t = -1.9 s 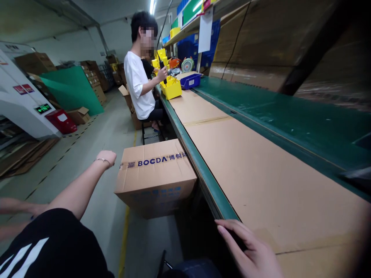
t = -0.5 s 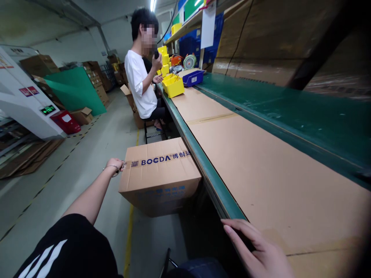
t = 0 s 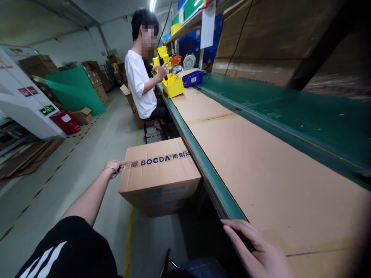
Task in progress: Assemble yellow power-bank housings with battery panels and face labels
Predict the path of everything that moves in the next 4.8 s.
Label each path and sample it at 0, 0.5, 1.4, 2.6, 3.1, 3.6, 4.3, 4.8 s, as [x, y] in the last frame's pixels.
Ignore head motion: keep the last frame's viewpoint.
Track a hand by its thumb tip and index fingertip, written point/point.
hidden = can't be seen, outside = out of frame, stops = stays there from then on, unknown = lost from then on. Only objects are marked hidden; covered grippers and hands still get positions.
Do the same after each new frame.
BOCDA cardboard box: [161, 175] [161, 175] [161, 175] [161, 175] [161, 179] [160, 180] [162, 182] [165, 184]
left hand: [124, 161]/[124, 163] [125, 161]/[123, 164] [126, 162]/[123, 164] [147, 161]/[143, 160] [157, 164]/[153, 164] [160, 152]/[152, 156] [180, 212]/[171, 213] [165, 162]/[164, 153]
right hand: [228, 230]/[223, 225] [228, 230]/[223, 224] [230, 230]/[225, 225] [232, 232]/[227, 228] [236, 232]/[229, 230] [245, 232]/[233, 233] [244, 233]/[234, 231] [245, 231]/[235, 230]

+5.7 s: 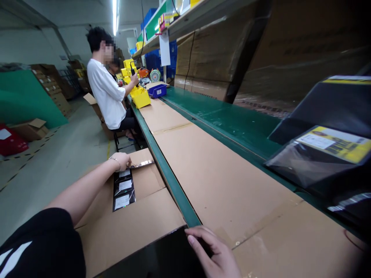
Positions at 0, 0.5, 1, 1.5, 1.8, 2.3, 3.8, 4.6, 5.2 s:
BOCDA cardboard box: [128, 205] [128, 203] [127, 203] [128, 203] [128, 203] [127, 202] [125, 200] [128, 195] [125, 198]
black utility knife: hidden [149, 163] hidden hidden hidden hidden hidden hidden [116, 190]
left hand: [130, 166]/[128, 164] [152, 164]/[149, 162] [154, 162]/[153, 159] [154, 162]/[153, 160] [155, 162]/[153, 160] [143, 162]/[140, 155] [139, 172]/[137, 175] [154, 161]/[151, 165] [120, 190]/[114, 190]

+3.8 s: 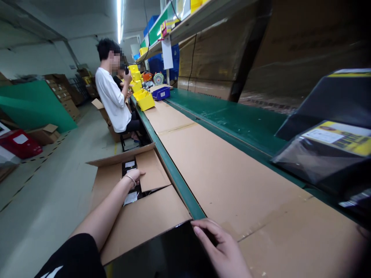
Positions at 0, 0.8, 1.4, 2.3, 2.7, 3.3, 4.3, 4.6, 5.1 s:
BOCDA cardboard box: [133, 197] [136, 191] [134, 194] [122, 201] [121, 202] [117, 204] hidden hidden hidden
black utility knife: hidden hidden [125, 187] [127, 226] [119, 183] [121, 183] hidden hidden hidden
left hand: [146, 171]/[145, 174] [160, 159]/[157, 163] [129, 187]/[124, 187] [130, 246]/[136, 206] [117, 187]/[118, 187] [123, 186]/[122, 186] unknown
right hand: [196, 226]/[192, 227] [198, 225]/[193, 223] [200, 228]/[195, 228] [201, 237]/[195, 235] [202, 238]/[196, 234] [206, 242]/[200, 241] unknown

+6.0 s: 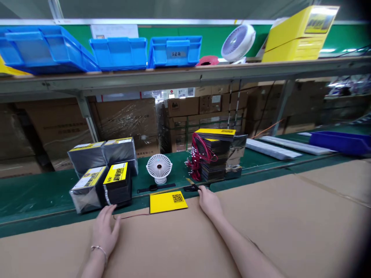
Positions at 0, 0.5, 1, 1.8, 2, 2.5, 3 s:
black utility knife: [194, 186] [175, 201] [162, 199] [156, 199] stops
yellow QR-code panel with wire: [168, 202] [165, 214] [169, 239] [164, 230] stops
left hand: [121, 217]/[117, 206] [154, 227]/[152, 224] [158, 236]/[150, 221] [157, 237]/[147, 222] [156, 235]/[148, 221] [155, 231]/[147, 220] [154, 234]/[147, 221]
right hand: [199, 192]/[197, 190] [184, 202]/[182, 203] [170, 195]/[165, 194] [156, 190]/[151, 181] stops

